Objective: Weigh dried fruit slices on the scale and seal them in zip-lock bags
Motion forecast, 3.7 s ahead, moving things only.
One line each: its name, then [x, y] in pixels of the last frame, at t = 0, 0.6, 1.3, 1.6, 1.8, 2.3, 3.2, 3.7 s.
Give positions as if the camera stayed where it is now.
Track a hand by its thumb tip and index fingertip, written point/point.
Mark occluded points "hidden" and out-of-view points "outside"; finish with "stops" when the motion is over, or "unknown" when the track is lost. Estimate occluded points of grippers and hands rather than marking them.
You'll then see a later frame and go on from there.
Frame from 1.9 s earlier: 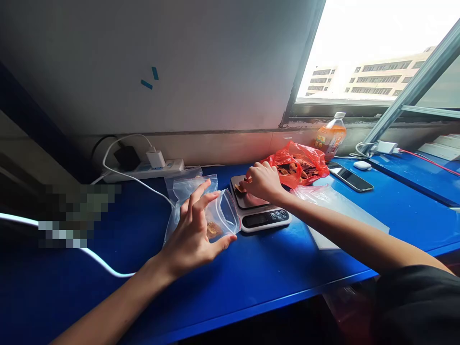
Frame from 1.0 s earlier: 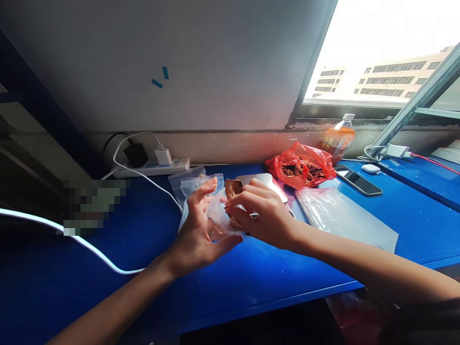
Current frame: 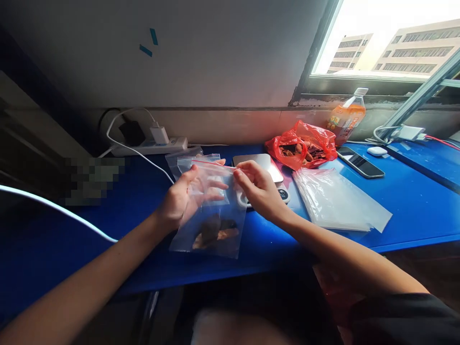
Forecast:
clear zip-lock bag: [210, 211] [211, 205] [206, 220] [209, 219] [208, 221] [214, 229] [211, 258] [196, 238]
dried fruit slices: [216, 233] [212, 224] [198, 246] [205, 246] [204, 244] [210, 251] [204, 278] [194, 263]
left hand: [201, 161]/[223, 165] [201, 164]/[207, 172] [202, 173]/[205, 185] [196, 172]/[202, 187] [194, 172]/[198, 192] [201, 179]/[208, 192] [212, 197]/[203, 213] [187, 179]/[181, 200]
right hand: [233, 171]/[235, 174] [249, 174]/[248, 166] [243, 188]/[254, 203] [241, 189]/[258, 203] [240, 186]/[262, 201] [238, 186]/[256, 200] [217, 200]/[219, 206] [226, 191]/[228, 195]

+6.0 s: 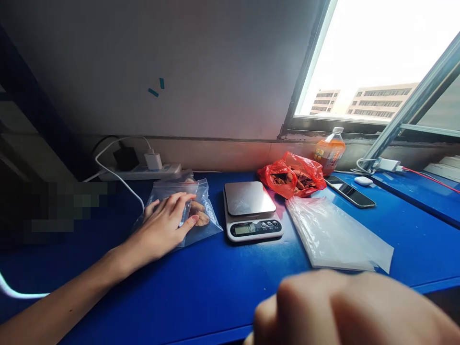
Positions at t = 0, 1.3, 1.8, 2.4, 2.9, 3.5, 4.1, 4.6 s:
dried fruit slices: hidden hidden hidden [312, 157] [247, 201] stops
left hand: [194, 215]/[195, 198] [203, 216]/[208, 206] [204, 221]/[209, 210] [207, 222]/[212, 212] [204, 230]/[212, 217] [204, 231]/[213, 219] [201, 224]/[208, 213] [199, 232]/[208, 215]

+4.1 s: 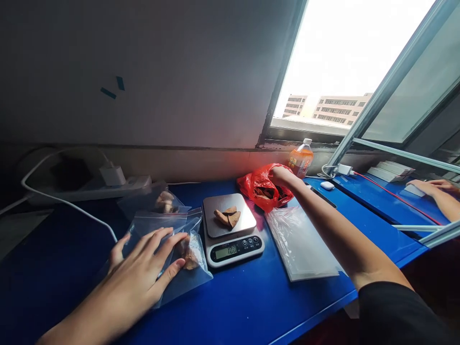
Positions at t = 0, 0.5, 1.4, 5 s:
small dark dried fruit slice: hidden hidden [282, 181] [235, 202]
left hand: [178, 253]/[185, 237] [175, 262]/[186, 239] [171, 262]/[182, 241] unknown
right hand: [266, 179]/[268, 175] [263, 176]/[264, 174] [280, 174]/[284, 173] [284, 181]/[277, 178]

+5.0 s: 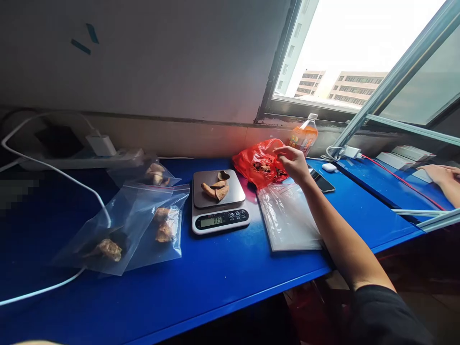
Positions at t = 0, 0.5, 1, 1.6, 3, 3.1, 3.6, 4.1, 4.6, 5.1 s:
dried fruit slices: [215, 191] [215, 191] [215, 191] [215, 191] [215, 191] [215, 191] [213, 194] [203, 191] [193, 222] [166, 264]
small dark dried fruit slice: [224, 175] [224, 175] [224, 175] [224, 175] [224, 175] [224, 175] [221, 188] [227, 186] [213, 221] [185, 237]
clear zip-lock bag: [291, 217] [291, 217] [291, 218] [235, 263] [173, 304] [171, 304] [185, 298] [189, 298] [167, 320] [136, 301]

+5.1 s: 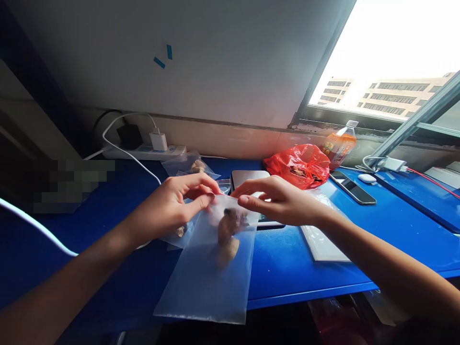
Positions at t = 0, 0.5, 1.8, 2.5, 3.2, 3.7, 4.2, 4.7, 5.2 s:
dried fruit slices: [229, 238] [225, 270] [213, 286] [156, 213] [147, 209] [155, 215] stops
small dark dried fruit slice: [234, 220] [228, 258] [219, 267] [165, 201] [152, 200] hidden hidden hidden hidden
clear zip-lock bag: [213, 261] [212, 261] [194, 277] [142, 194] [139, 196] [159, 199] stops
left hand: [218, 197]/[219, 197] [215, 194]/[219, 180] [223, 197]/[218, 205] [138, 148]/[138, 147] [144, 155]/[142, 157] [174, 182]/[168, 175] [183, 178]/[178, 171] [178, 167]/[179, 167] [179, 170]/[181, 170]
right hand: [236, 206]/[231, 206] [248, 208]/[238, 196] [237, 215]/[233, 206] [238, 216]/[232, 211] [234, 226]/[226, 203] unknown

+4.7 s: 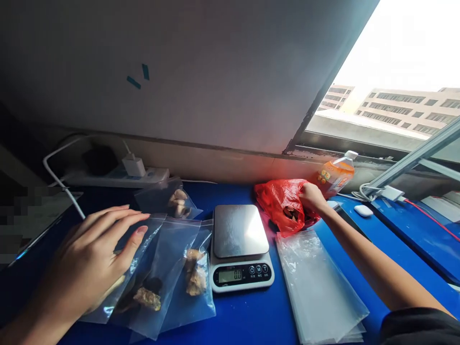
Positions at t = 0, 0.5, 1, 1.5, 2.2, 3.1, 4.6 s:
dried fruit slice: hidden hidden [289, 224] [248, 231] stops
left hand: [142, 226]/[148, 217] [142, 234]/[149, 224] [166, 237]/[172, 229] [152, 238]/[160, 231] [158, 245]/[167, 238] [150, 244]/[156, 236] [152, 242]/[158, 237]
right hand: [296, 194]/[295, 196] [296, 190]/[298, 191] [290, 222]/[287, 218] [307, 205]/[299, 205] [323, 208]/[317, 196] [299, 200]/[301, 201] [256, 205]/[256, 197]

